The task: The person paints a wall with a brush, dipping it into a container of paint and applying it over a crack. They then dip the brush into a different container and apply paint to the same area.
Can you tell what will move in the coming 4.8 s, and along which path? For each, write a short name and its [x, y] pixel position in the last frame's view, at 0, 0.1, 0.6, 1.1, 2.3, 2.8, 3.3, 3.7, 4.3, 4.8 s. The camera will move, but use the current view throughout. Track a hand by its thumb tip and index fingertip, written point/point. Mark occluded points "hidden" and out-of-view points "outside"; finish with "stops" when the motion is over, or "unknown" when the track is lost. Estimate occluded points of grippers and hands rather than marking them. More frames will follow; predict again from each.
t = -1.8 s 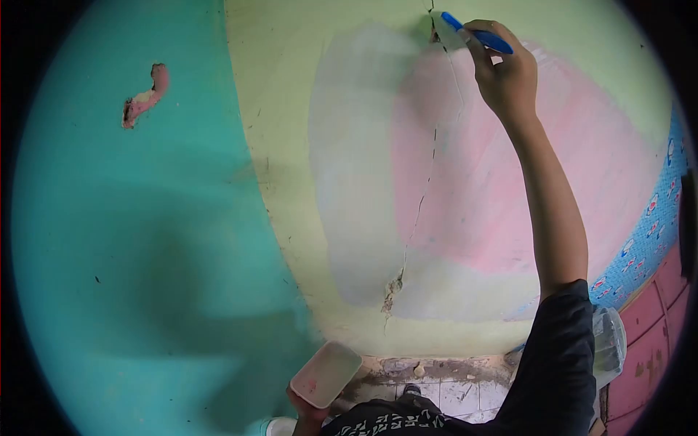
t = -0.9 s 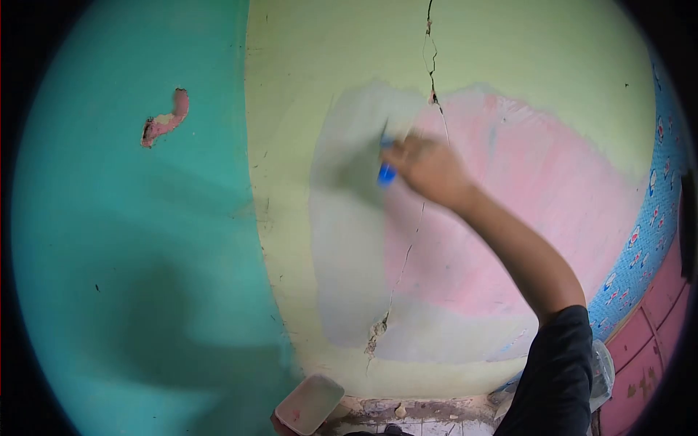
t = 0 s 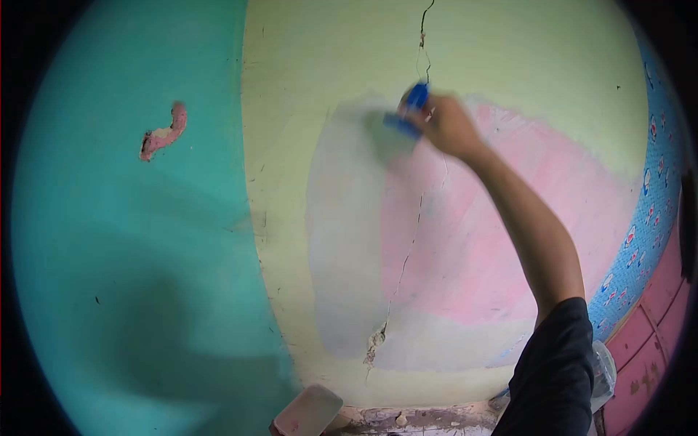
paintbrush with blue handle: [406, 120] [433, 56] [393, 166] [360, 178] [433, 68] [420, 88] [335, 236] [396, 40] [397, 25] [353, 103]
white rectangular paint tray: [308, 412] [309, 411] [313, 413] [311, 414] [314, 410] [314, 409] [305, 413] [297, 416] [294, 422] [298, 422]
left hand: [300, 426]/[302, 406] [297, 425]/[300, 406] outside/[301, 409] [289, 420]/[300, 412] [319, 435]/[303, 414] [295, 422]/[300, 405] outside/[290, 419] outside/[289, 420] outside/[286, 426] outside/[285, 426]
right hand: [403, 114]/[410, 112] [435, 49]/[435, 46] [390, 165]/[394, 159] [371, 181]/[356, 172] [442, 76]/[436, 68] [424, 77]/[421, 73] [345, 243]/[334, 232] [398, 47]/[393, 37] [392, 33]/[398, 26] [345, 93]/[357, 94]

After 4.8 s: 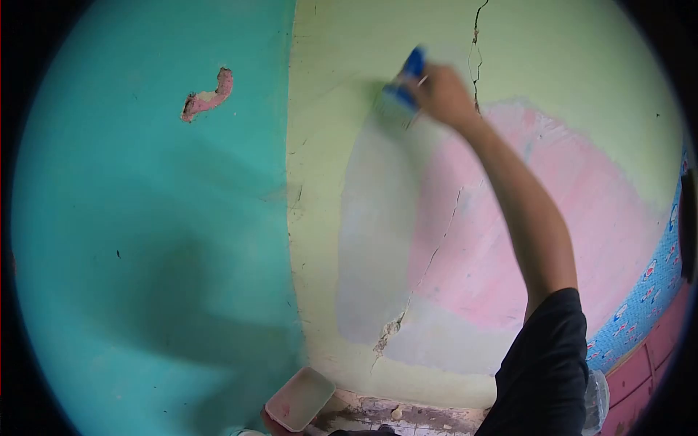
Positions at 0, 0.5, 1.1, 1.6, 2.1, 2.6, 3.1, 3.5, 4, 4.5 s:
paintbrush with blue handle: [405, 89] [361, 166] [361, 178] [456, 72] [390, 332] [501, 376] [542, 395] [530, 407] [529, 404] [521, 414]
white rectangular paint tray: [300, 399] [303, 399] [303, 404] [307, 409] [320, 415] [407, 407] [468, 413] [486, 414] [494, 410] [501, 407]
left hand: [306, 417]/[286, 402] [309, 417]/[292, 403] [304, 432]/[287, 409] [278, 417]/[295, 404] [281, 418]/[304, 405] [367, 409]/[392, 395] [437, 412]/[458, 401] [462, 411]/[481, 400] [467, 409]/[485, 396] [473, 410]/[487, 396]
right hand: [397, 78]/[409, 80] [364, 174]/[365, 160] [366, 186]/[361, 174] [462, 84]/[457, 69] [394, 328]/[396, 325] [524, 371]/[518, 369] [558, 389]/[557, 385] [536, 405]/[542, 399] [533, 404]/[537, 399] [525, 412]/[528, 408]

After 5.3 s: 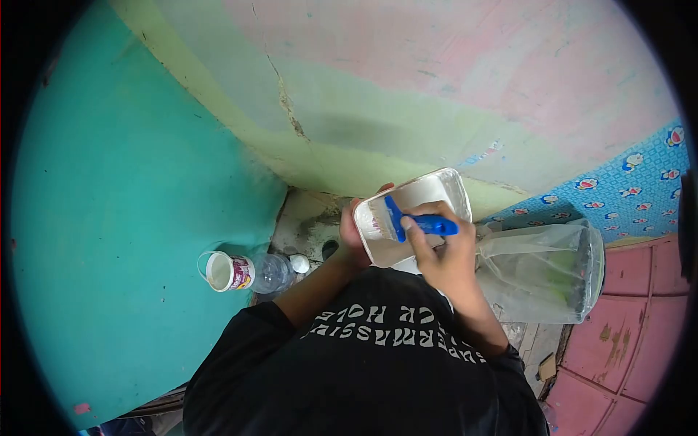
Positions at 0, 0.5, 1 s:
paintbrush with blue handle: [400, 220] [407, 214] [433, 203]
white rectangular paint tray: [412, 213] [410, 207] [392, 208]
right hand: [407, 223]/[413, 214] [415, 213]/[422, 207] [460, 192]/[461, 188]

